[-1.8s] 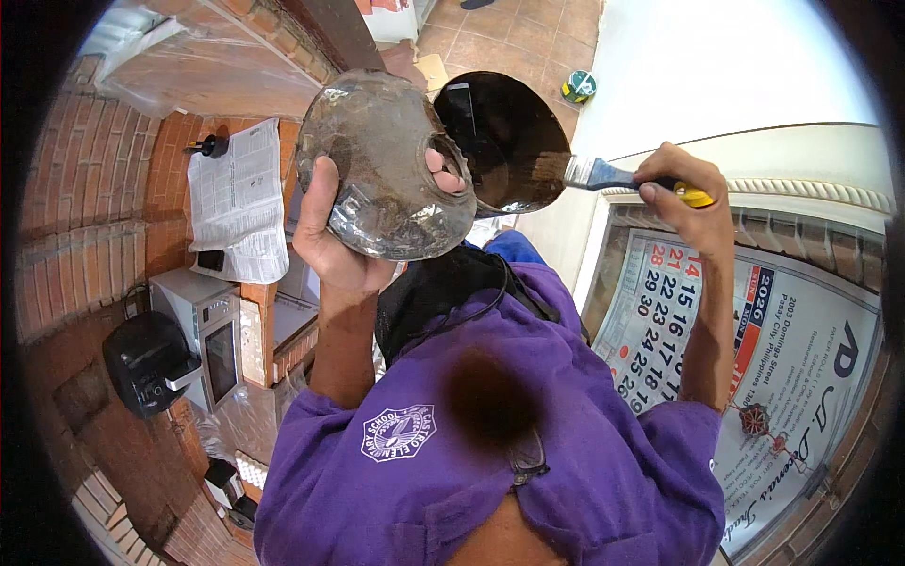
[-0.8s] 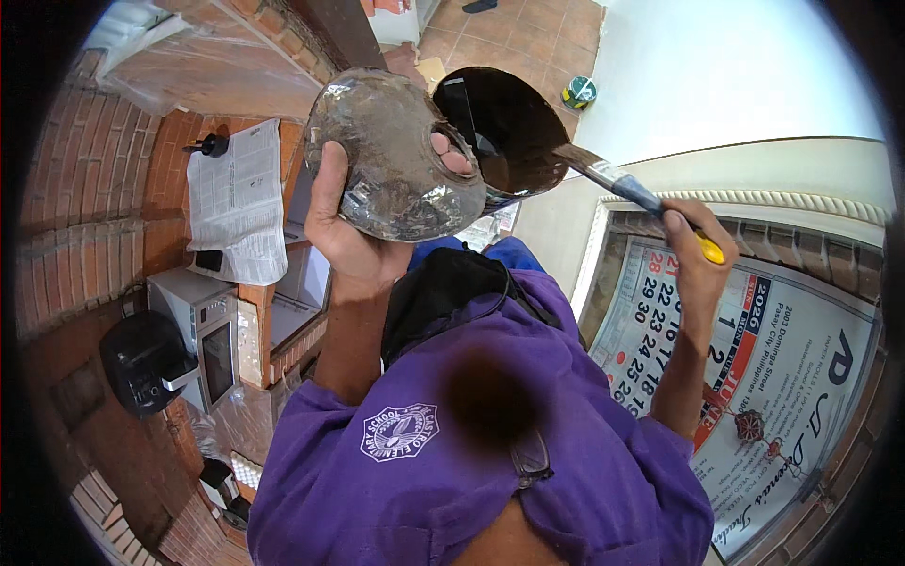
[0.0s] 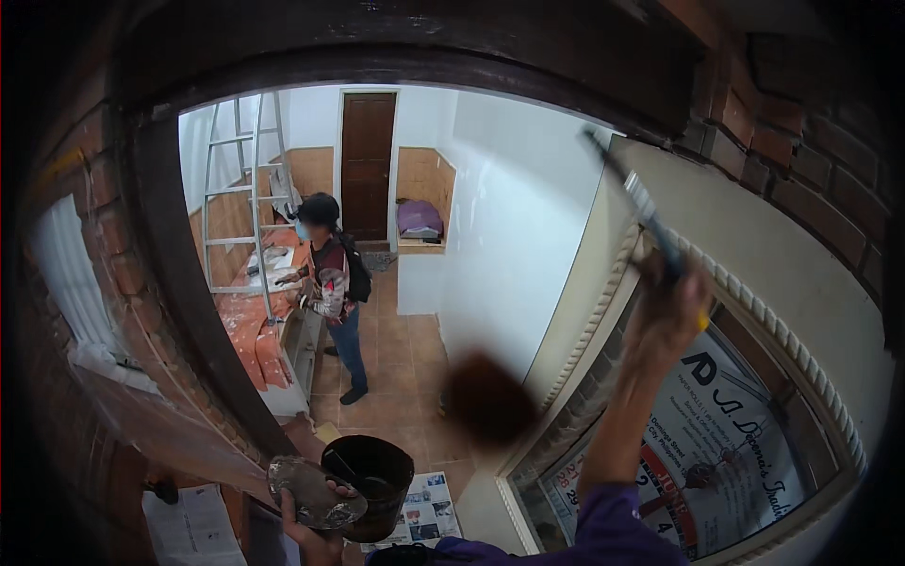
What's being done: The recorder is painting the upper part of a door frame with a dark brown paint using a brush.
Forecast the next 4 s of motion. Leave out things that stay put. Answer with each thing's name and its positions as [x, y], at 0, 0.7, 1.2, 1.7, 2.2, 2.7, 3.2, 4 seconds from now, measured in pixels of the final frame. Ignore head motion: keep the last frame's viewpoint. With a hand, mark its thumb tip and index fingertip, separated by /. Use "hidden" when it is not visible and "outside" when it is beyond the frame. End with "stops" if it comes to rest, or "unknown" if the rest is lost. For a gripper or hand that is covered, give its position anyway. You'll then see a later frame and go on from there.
paintbrush with blue and yellow handle: [646, 215] [673, 34] [672, 39] [676, 39] [667, 19] [688, 34] [670, 21] [691, 33]
right hand: [691, 289]/[684, 263] [699, 50]/[693, 43] [694, 44]/[691, 42] [687, 38]/[689, 37] [676, 11]/[677, 13] [705, 26]/[703, 30] [690, 11]/[692, 15] [704, 21]/[702, 29]

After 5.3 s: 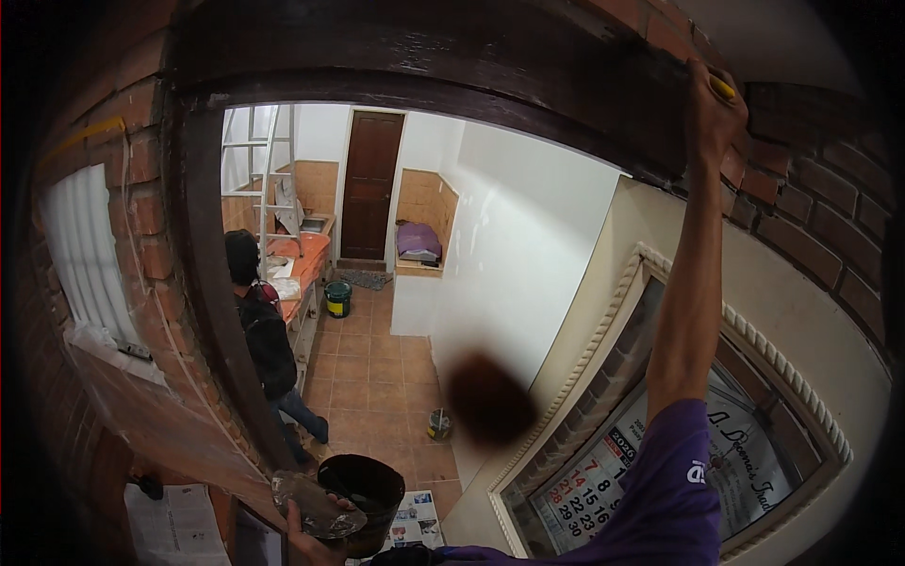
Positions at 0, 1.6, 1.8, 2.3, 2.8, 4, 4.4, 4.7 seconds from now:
paintbrush with blue and yellow handle: [682, 71] [659, 38] [682, 55] [643, 22] [632, 16] [644, 18] [633, 3] [677, 48]
black paint can with paint-stained metal shield: [341, 504] [341, 505] [340, 505] [339, 507] [335, 507] [356, 515] stops
left hand: [284, 501]/[313, 488] [288, 503]/[316, 491] [287, 504]/[317, 493] [286, 507]/[316, 495] [284, 508]/[315, 497] [298, 521]/[324, 508] [305, 523]/[318, 506] [297, 519]/[323, 506]
right hand: [695, 63]/[697, 67] [674, 32]/[675, 40] [688, 36]/[686, 45] [660, 11]/[660, 23] [653, 5]/[653, 15] [656, 5]/[662, 23] outside/[656, 5] [691, 32]/[689, 46]

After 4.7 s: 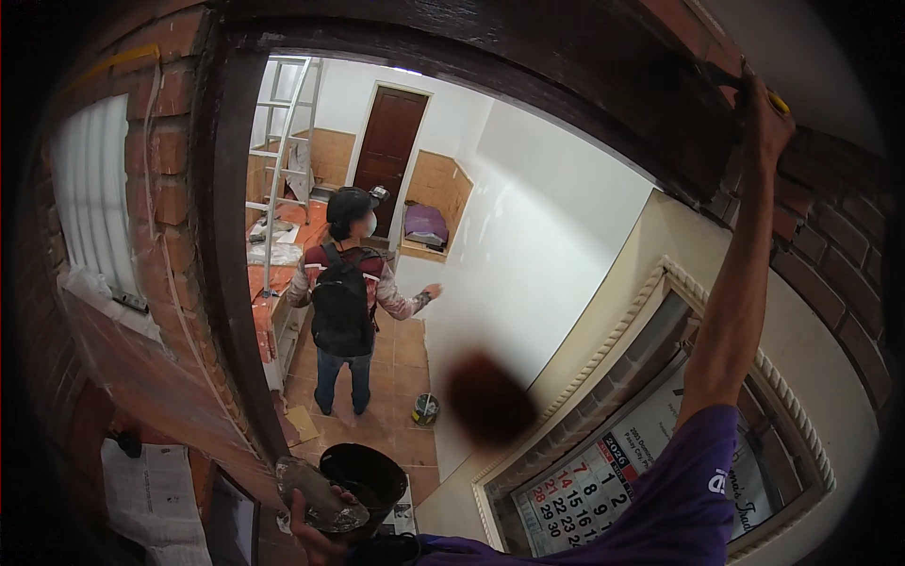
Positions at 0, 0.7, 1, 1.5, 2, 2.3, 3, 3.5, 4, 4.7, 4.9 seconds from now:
paintbrush with blue and yellow handle: [731, 81] [704, 36] [671, 17] outside [667, 7] [681, 22] [710, 42] outside [686, 22] [663, 2] [678, 4]
right hand: [747, 69]/[742, 81] [726, 28]/[727, 38] [692, 8]/[699, 17] outside outside/[686, 10] [686, 2]/[696, 14] [725, 29]/[719, 41] outside [702, 12]/[702, 24] outside/[681, 0] outside/[692, 4]

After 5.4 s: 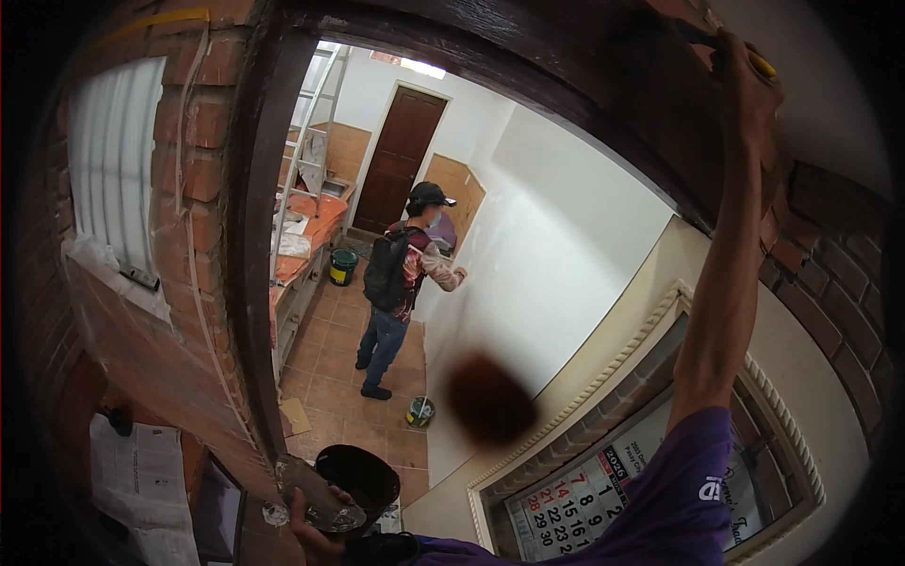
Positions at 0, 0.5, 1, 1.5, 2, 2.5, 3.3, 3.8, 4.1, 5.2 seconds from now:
paintbrush with blue and yellow handle: [706, 38] [697, 30] [673, 7] outside outside [692, 31] [658, 0] [705, 40] [719, 68] [691, 10]
right hand: [729, 38]/[724, 43] [719, 30]/[718, 34] outside/[686, 6] outside outside [702, 22]/[712, 33] outside/[678, 1] [729, 41]/[727, 52] [726, 56]/[731, 65] outside/[702, 12]

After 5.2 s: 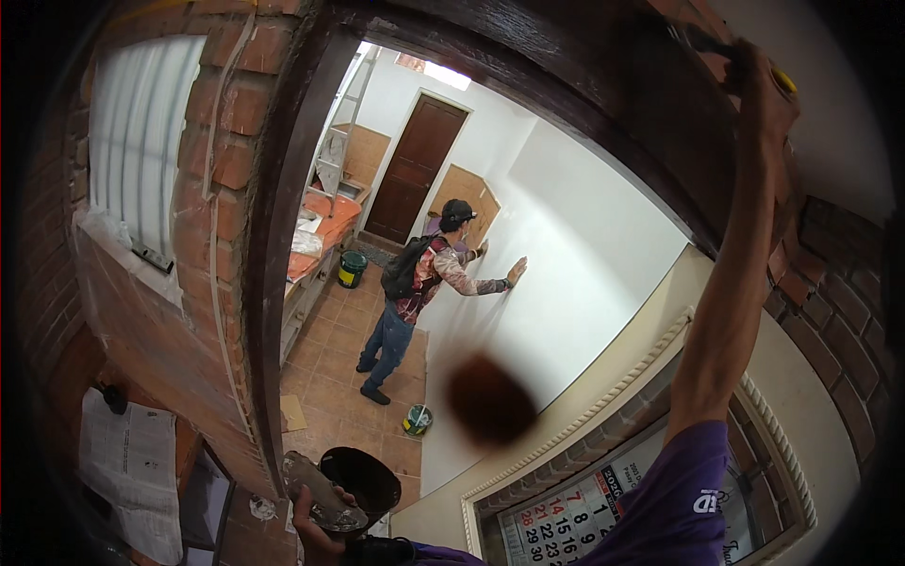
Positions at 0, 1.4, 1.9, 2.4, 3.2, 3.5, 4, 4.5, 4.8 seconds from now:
paintbrush with blue and yellow handle: [723, 48] [699, 25] outside outside [699, 32] [695, 22] [789, 166] [779, 247] [783, 243]
black paint can with paint-stained metal shield: [342, 490] [338, 487] [330, 489] [327, 487] [330, 490] [332, 490] [332, 491] [347, 490] [361, 489]
left hand: [297, 486]/[321, 482] [292, 485]/[318, 483] [285, 488]/[311, 485] [283, 486]/[306, 483] [287, 487]/[310, 484] [288, 488]/[311, 485] [285, 484]/[312, 486] [302, 476]/[333, 480] [315, 476]/[345, 476]
right hand: [737, 38]/[733, 50] [715, 9]/[711, 20] outside outside [710, 14]/[713, 24] [712, 11]/[714, 24] [809, 174]/[802, 178] [787, 257]/[786, 250] [788, 251]/[787, 245]

